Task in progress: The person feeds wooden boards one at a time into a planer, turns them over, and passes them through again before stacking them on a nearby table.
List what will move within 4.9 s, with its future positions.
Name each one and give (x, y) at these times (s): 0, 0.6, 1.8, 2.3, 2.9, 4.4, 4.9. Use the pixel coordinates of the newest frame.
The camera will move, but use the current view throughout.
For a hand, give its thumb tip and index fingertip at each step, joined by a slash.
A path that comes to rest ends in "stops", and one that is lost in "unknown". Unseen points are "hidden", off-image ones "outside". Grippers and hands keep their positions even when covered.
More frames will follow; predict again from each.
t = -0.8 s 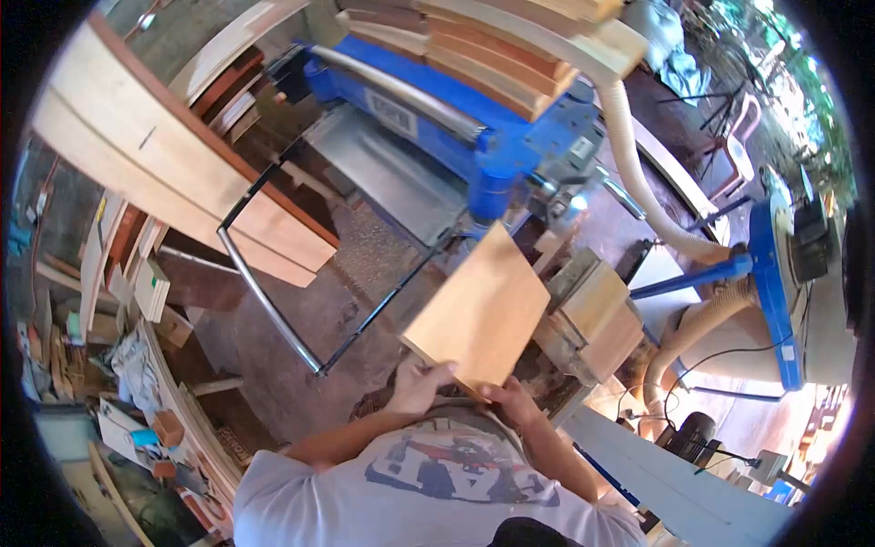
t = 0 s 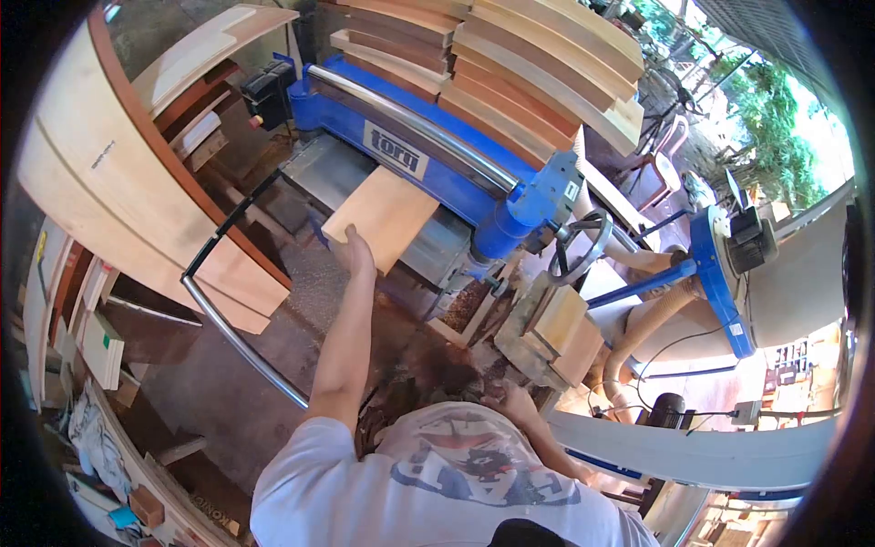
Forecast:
light tan wooden board: (381, 217) (392, 202) hidden hidden hidden hidden hidden
pale streaked wooden board: (559, 317) (559, 317) (572, 316) (557, 348) (429, 338) (387, 202) hidden
left hand: (350, 223)/(338, 225) (365, 197)/(339, 208) (552, 329)/(532, 316) (542, 347)/(527, 339) (401, 373)/(377, 365) (386, 199)/(357, 199) (534, 349)/(521, 338)
right hand: (484, 400)/(497, 385) (515, 368)/(527, 355) (558, 341)/(569, 347) (557, 375)/(548, 377) (452, 366)/(439, 353) (559, 376)/(565, 373) (579, 377)/(588, 385)

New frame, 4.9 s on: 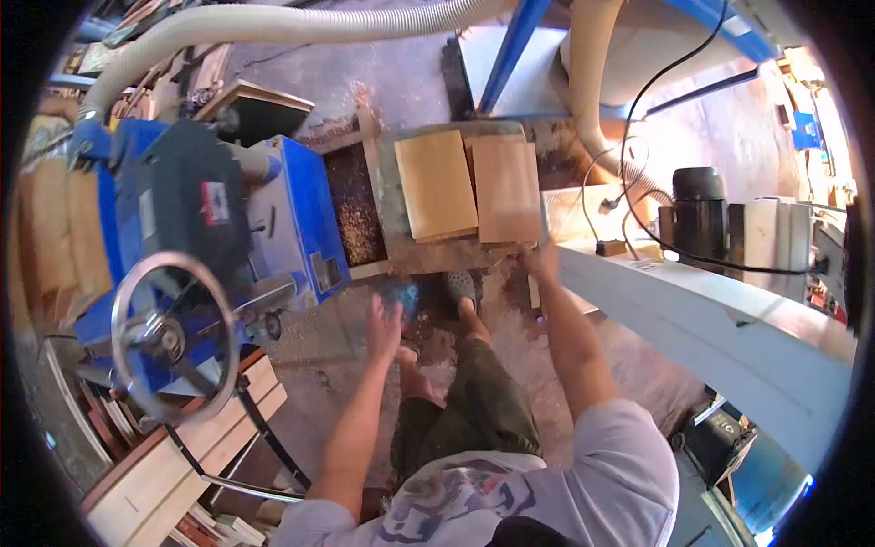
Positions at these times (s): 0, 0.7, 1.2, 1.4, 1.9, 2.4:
yellowish wooden board: (436, 185) (440, 191) (377, 386) (267, 489) (199, 413) (176, 363)
reddish-brown wooden board: (507, 190) (512, 201) (517, 274) (534, 292) (493, 361) (487, 361)
left hand: (399, 305)/(379, 296) (433, 218)/(423, 219) (352, 447)/(329, 427) (275, 546)/(268, 532) (192, 456)/(197, 445) (175, 408)/(182, 411)
right hand: (520, 248)/(545, 240) (519, 237)/(527, 232) (530, 296)/(535, 298) (540, 312)/(558, 303) (507, 380)/(525, 377) (506, 376)/(517, 375)

